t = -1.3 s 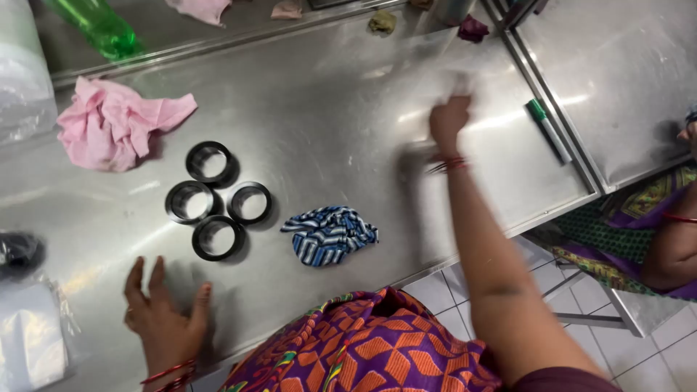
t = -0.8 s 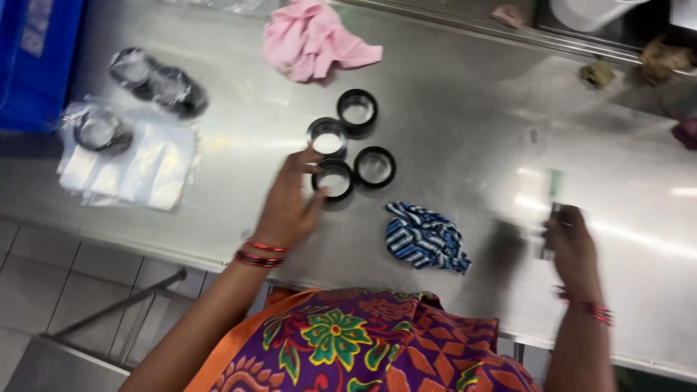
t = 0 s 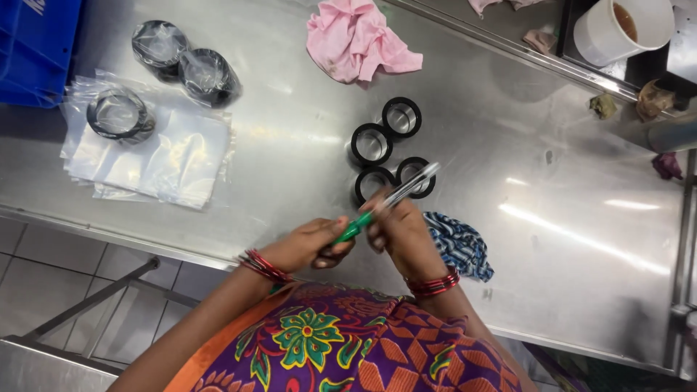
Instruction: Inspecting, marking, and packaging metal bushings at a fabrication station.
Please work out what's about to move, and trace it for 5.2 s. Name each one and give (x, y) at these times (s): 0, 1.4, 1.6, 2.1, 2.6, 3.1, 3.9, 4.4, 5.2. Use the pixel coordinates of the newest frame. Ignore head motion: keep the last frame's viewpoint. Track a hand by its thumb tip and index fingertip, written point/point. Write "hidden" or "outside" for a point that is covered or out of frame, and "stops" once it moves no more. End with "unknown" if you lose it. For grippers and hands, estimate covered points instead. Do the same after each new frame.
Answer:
grey marker pen with green tip: (403, 191) (419, 144) (424, 143) (419, 164) (441, 155) (630, 219) (476, 171) (525, 151) (516, 153)
green marker cap: (350, 231) (302, 246) (302, 246) (299, 246) (301, 247) (306, 243) (294, 239) (296, 239) (337, 225)
black metal bushing: hidden (628, 304) (628, 304) (628, 304) (628, 304) (628, 304) (480, 166) (470, 169) (470, 169)
left hand: (344, 222)/(337, 256) (310, 247)/(295, 252) (312, 248)/(296, 251) (314, 250)/(298, 250) (314, 252)/(293, 250) (311, 243)/(294, 246) (299, 240)/(279, 243) (302, 238)/(283, 241) (332, 229)/(328, 219)
right hand: (383, 197)/(374, 209) (393, 154)/(399, 149) (399, 153)/(402, 150) (398, 175)/(401, 169) (412, 160)/(416, 155) (632, 209)/(649, 201) (475, 165)/(485, 148) (503, 145)/(490, 145) (484, 151)/(485, 147)

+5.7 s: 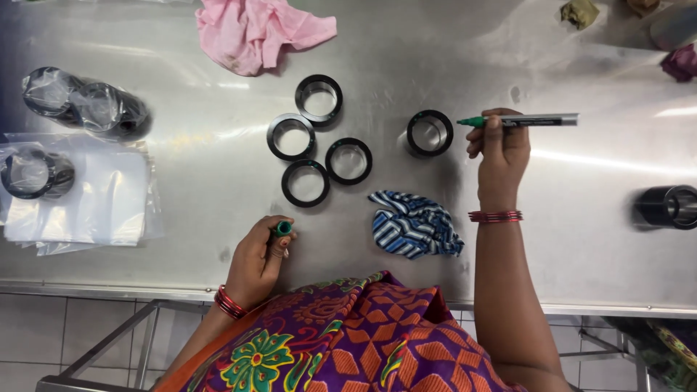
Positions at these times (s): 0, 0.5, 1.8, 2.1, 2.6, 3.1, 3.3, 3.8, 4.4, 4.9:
grey marker pen with green tip: (521, 121) outside (524, 150) (495, 159) (414, 170) (554, 116) (567, 116) (603, 118) stops
green marker cap: (283, 229) (333, 228) (362, 225) (378, 219) (383, 211) (550, 153) (564, 154) (604, 156) stops
black metal bushing: (669, 207) (679, 189) (471, 179) stops
left hand: (287, 238)/(290, 222) (337, 236)/(343, 222) (369, 238)/(367, 220) (383, 231)/(382, 213) (384, 223)/(380, 204) (359, 216)/(356, 198) (319, 234)/(315, 222) (309, 250)/(293, 236) stops
right hand: (492, 117)/(486, 116) outside (502, 151)/(500, 147) (479, 166)/(457, 171) (398, 192)/(389, 197) (557, 97)/(577, 91) outside outside outside outside

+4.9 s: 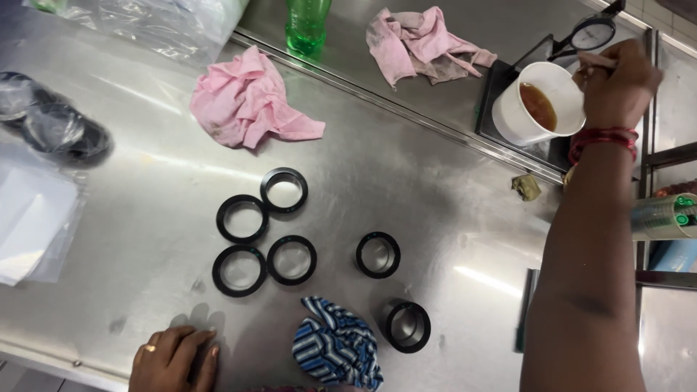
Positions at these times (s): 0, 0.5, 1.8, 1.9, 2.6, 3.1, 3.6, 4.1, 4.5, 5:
black metal bushing: (283, 191) (283, 191) (283, 191) (283, 191) (283, 191) (283, 191) (252, 195) (222, 263) (179, 315) (202, 268)
black metal bushing: (242, 219) (242, 219) (242, 219) (242, 219) (244, 242) (204, 291) (119, 223) stops
black metal bushing: (239, 270) (239, 270) (168, 294) (188, 286) (130, 167) stops
small brownish-pink rag: (588, 72) (503, 142) (156, 291) (173, 284) (265, 299) (170, 294) (279, 310) (222, 294) (184, 305) (300, 339)
left hand: (217, 348)/(208, 331) (248, 305)/(211, 252) (171, 332)/(185, 262) (184, 324)/(200, 262) (253, 260)/(246, 224) (198, 317)/(218, 271) (234, 222)/(245, 172) (240, 238)/(246, 244) (205, 329)/(218, 269) (239, 293)/(257, 238)
right hand: (600, 68)/(594, 69) (522, 140)/(507, 125) (204, 305)/(230, 252) (222, 305)/(246, 258) (271, 319)/(297, 278) (218, 308)/(247, 252) (294, 322)/(307, 288) (239, 307)/(256, 262) (232, 308)/(249, 259) (314, 348)/(322, 306)

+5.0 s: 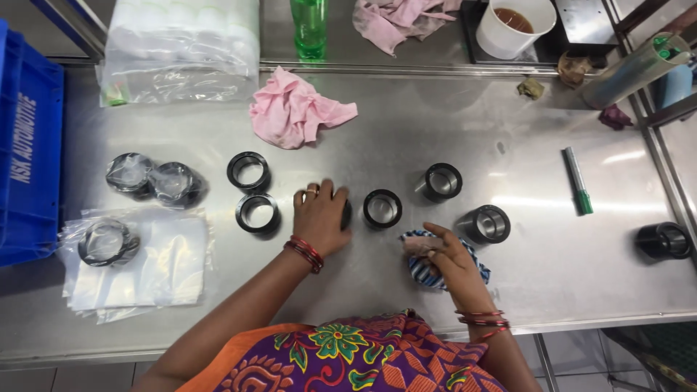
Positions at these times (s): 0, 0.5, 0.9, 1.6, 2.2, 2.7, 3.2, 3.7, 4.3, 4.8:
black metal bushing: (335, 212) (318, 160) stops
black metal bushing: (381, 208) (391, 228) (402, 244) (326, 215) stops
black metal bushing: (442, 181) (442, 181) (442, 181) (442, 181) (422, 223) (434, 231) (374, 186) (373, 177) stops
black metal bushing: (488, 224) (488, 224) (488, 224) (488, 224) (488, 224) (488, 224) (488, 224) (479, 227) (424, 247) (427, 239)
small brownish-pink rag: (421, 245) (416, 237) (437, 237) (473, 239) (441, 229) (418, 232) (531, 250) (514, 247) (412, 248) (417, 244)
left hand: (355, 238)/(353, 193) (405, 223)/(384, 212) (409, 259)/(395, 211) (392, 211)/(395, 180) (430, 196)/(421, 219) (434, 247)/(429, 196) (406, 208)/(416, 186) (494, 215)/(469, 218) (426, 262)/(419, 225) (429, 257)/(424, 224)
right hand: (431, 255)/(423, 225) (418, 249)/(422, 214) (416, 246)/(409, 209) (474, 253)/(473, 216) (435, 243)/(444, 197) (444, 227)/(438, 188) (523, 268)/(531, 231) (504, 267)/(531, 222) (439, 256)/(435, 206) (435, 255)/(431, 205)

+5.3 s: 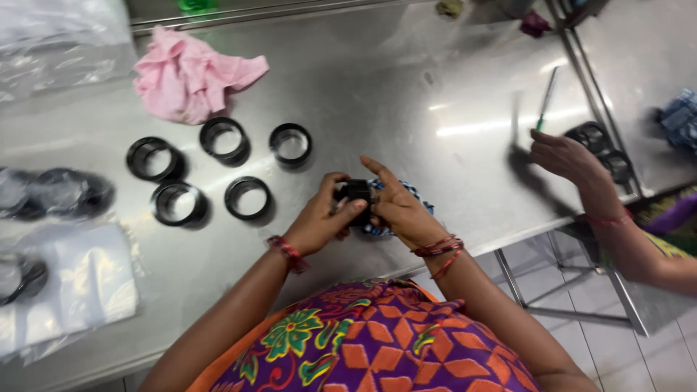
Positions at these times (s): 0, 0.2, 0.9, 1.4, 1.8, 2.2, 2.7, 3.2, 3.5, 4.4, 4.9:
black metal bushing: (179, 204) (179, 204) (179, 204) (179, 204) (179, 204) (179, 204) (179, 204) (212, 193) (179, 233) (156, 238) (143, 240)
black metal bushing: (355, 203) (350, 208) (284, 218) (243, 193) stops
small brownish-pink rag: (339, 211) (340, 209) (392, 146) (379, 116) stops
blue and white striped cloth: (401, 209) (401, 209) (401, 209) (354, 238) (257, 235) (300, 227) (210, 261) stops
small clear plastic bag: hidden hidden hidden hidden hidden hidden hidden (152, 256) (132, 263) (151, 249) (154, 237)
left hand: (362, 211)/(350, 180) (366, 233)/(354, 179) (314, 232)/(303, 188) (325, 231)/(324, 211) (289, 216)/(320, 202) (227, 241)/(221, 215) (130, 270)/(115, 248) (167, 239)/(162, 239) (146, 248)/(145, 245) (102, 251)/(98, 249) (163, 244)/(153, 231)
right hand: (374, 211)/(364, 161) (375, 211)/(366, 162) (411, 157)/(401, 136) (372, 240)/(370, 221) (318, 214)/(306, 200) (334, 194)/(344, 189) (281, 221)/(264, 195) (229, 216)/(222, 161) (202, 253)/(206, 189) (175, 256)/(160, 228) (174, 259)/(168, 227)

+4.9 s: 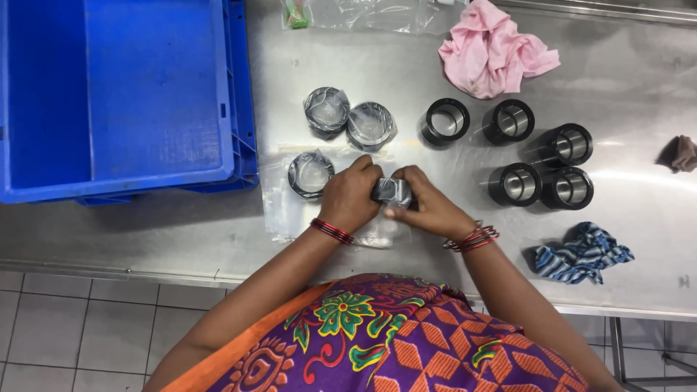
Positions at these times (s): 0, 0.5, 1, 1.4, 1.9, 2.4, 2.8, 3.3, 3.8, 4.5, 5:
black metal bushing: (392, 192) (403, 146) (414, 110) stops
black metal bushing: (446, 121) (446, 121) (451, 164) (401, 194) (408, 194) (414, 194) (455, 159) (459, 128) stops
black metal bushing: (517, 184) (517, 184) (517, 184) (517, 184) (517, 184) (517, 184) (517, 184) (494, 207) (402, 194) (410, 190) (478, 198)
small clear plastic bag: (393, 192) (402, 146) (414, 109) stops
small clear plastic bag: hidden hidden (381, 201) (389, 199) (428, 215) (414, 195) (454, 157) (461, 126) stops
small clear plastic bag: hidden hidden hidden hidden hidden hidden hidden (377, 212) (381, 204) (368, 193) (380, 196)
left hand: (377, 197)/(377, 183) (395, 223)/(396, 211) (391, 191)/(390, 189) (385, 191)/(381, 190) (409, 200)/(402, 196) (389, 195)/(394, 183) (394, 214)/(394, 197) (390, 202)/(390, 200) (382, 189)/(379, 188) (362, 167)/(361, 163) (388, 178)/(385, 175)
right hand: (388, 215)/(392, 185) (411, 172)/(409, 149) (437, 191)/(436, 141) (416, 198)/(418, 170) (387, 213)/(394, 179) (406, 221)/(409, 188) (455, 182)/(465, 163) (467, 228)/(488, 178) (431, 209)/(427, 177) (411, 212)/(418, 187) (473, 219)/(486, 199)

